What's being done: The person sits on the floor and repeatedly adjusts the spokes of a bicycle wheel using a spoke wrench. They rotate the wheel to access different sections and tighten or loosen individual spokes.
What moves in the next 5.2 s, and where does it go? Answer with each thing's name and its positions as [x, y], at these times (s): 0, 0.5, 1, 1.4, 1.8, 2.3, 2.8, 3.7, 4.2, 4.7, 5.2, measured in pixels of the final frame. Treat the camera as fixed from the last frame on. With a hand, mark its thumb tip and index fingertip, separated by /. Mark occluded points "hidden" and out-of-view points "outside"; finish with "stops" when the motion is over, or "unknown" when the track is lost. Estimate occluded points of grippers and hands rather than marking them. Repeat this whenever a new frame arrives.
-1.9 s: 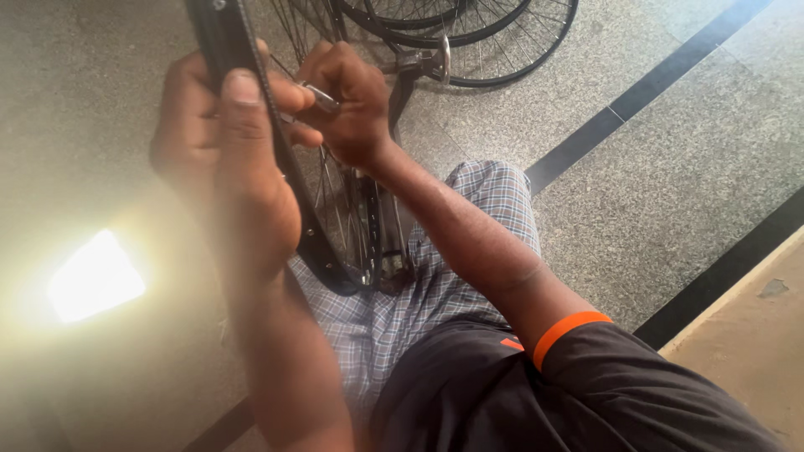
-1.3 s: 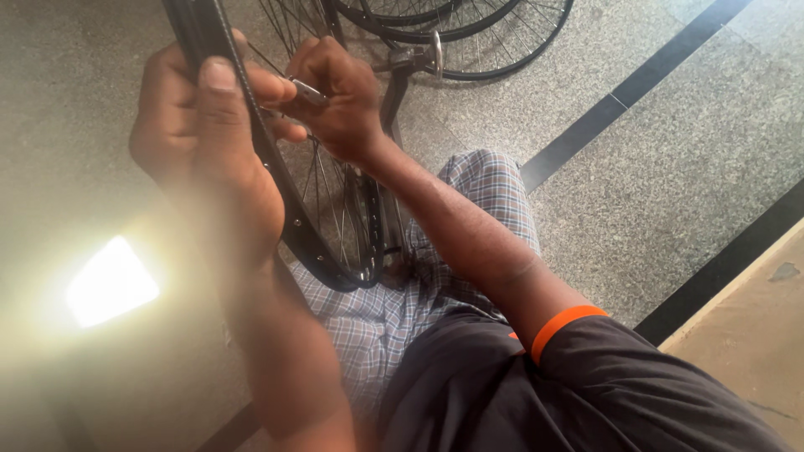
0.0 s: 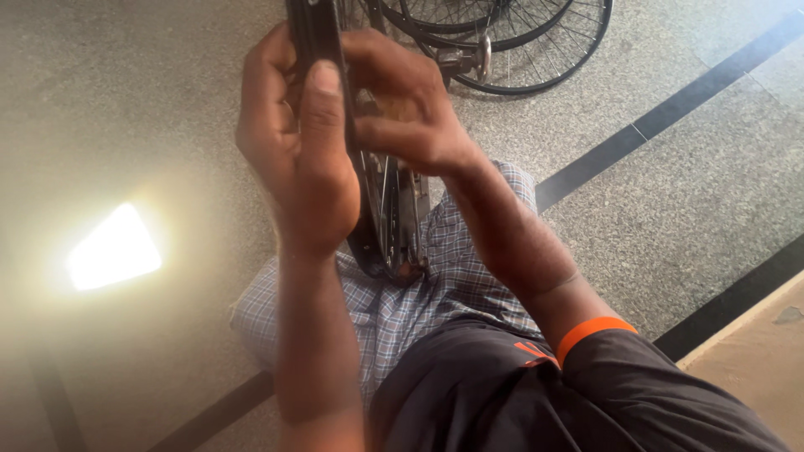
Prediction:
black spoked bicycle wheel: [362, 138] [348, 144] [322, 140] [312, 148] [322, 141] [326, 141] [351, 133] [348, 144] [342, 153] [329, 124] [325, 127]
small metal spoke wrench: [356, 79] [348, 67] [339, 53] [357, 129] hidden hidden hidden [340, 110] [348, 139] [361, 40] [339, 117]
left hand: [323, 80]/[329, 48] [315, 94]/[315, 53] [312, 168]/[317, 139] [263, 161]/[295, 129] [260, 152]/[278, 117] [293, 144]/[288, 118] [317, 137]/[312, 99] [294, 147]/[306, 93] [297, 142]/[301, 102] [315, 163]/[303, 116] [292, 140]/[292, 87]
right hand: [353, 127]/[331, 69] [329, 81]/[346, 93] [332, 68]/[333, 55] [346, 135]/[342, 121] [343, 161]/[324, 113] [306, 133]/[344, 140] [349, 113]/[341, 103] [349, 122]/[319, 113] [328, 137]/[333, 131] [368, 68]/[361, 55] [345, 129]/[328, 109]

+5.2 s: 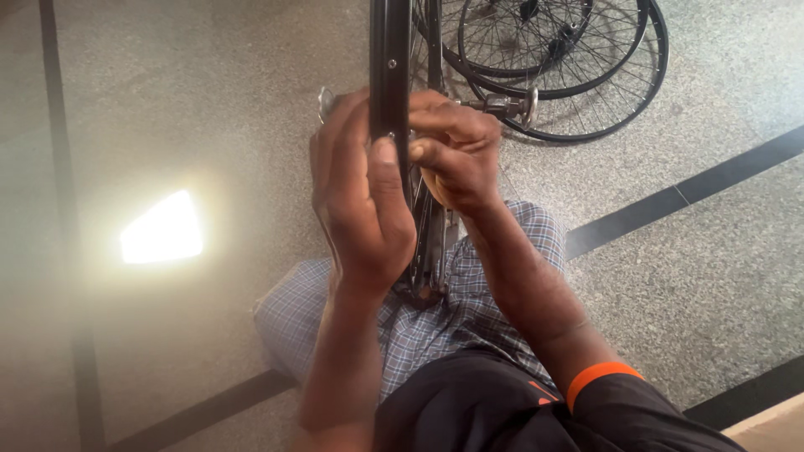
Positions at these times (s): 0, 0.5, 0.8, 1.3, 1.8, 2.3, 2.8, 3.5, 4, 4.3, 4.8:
black spoked bicycle wheel: [404, 141] [407, 142] [405, 148] [401, 152] [406, 156] [403, 178] [399, 188] [410, 192] stops
small metal spoke wrench: [413, 134] hidden hidden hidden [424, 103] [492, 186] hidden hidden hidden hidden hidden
left hand: [377, 147]/[382, 103] [357, 149]/[361, 102] [353, 142]/[361, 101] [357, 144]/[369, 108] [375, 141]/[382, 103] [397, 246]/[405, 245] [392, 230]/[398, 225] [410, 251]/[410, 248] [428, 267]/[416, 255] [422, 262]/[415, 258] [421, 264]/[414, 261]
right hand: [416, 145]/[405, 126] [400, 109]/[381, 137] [420, 129]/[401, 121] [423, 115]/[394, 109] [452, 100]/[433, 105] [499, 184]/[493, 178] [447, 198]/[458, 184] [446, 192]/[461, 189] stops

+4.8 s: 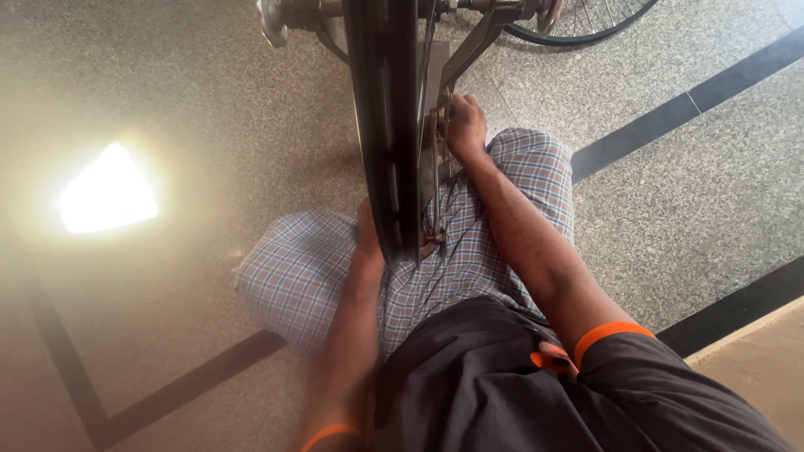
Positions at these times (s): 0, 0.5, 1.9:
left hand: [408, 204]/[399, 201] [409, 204]/[401, 203] [403, 251]/[396, 225]

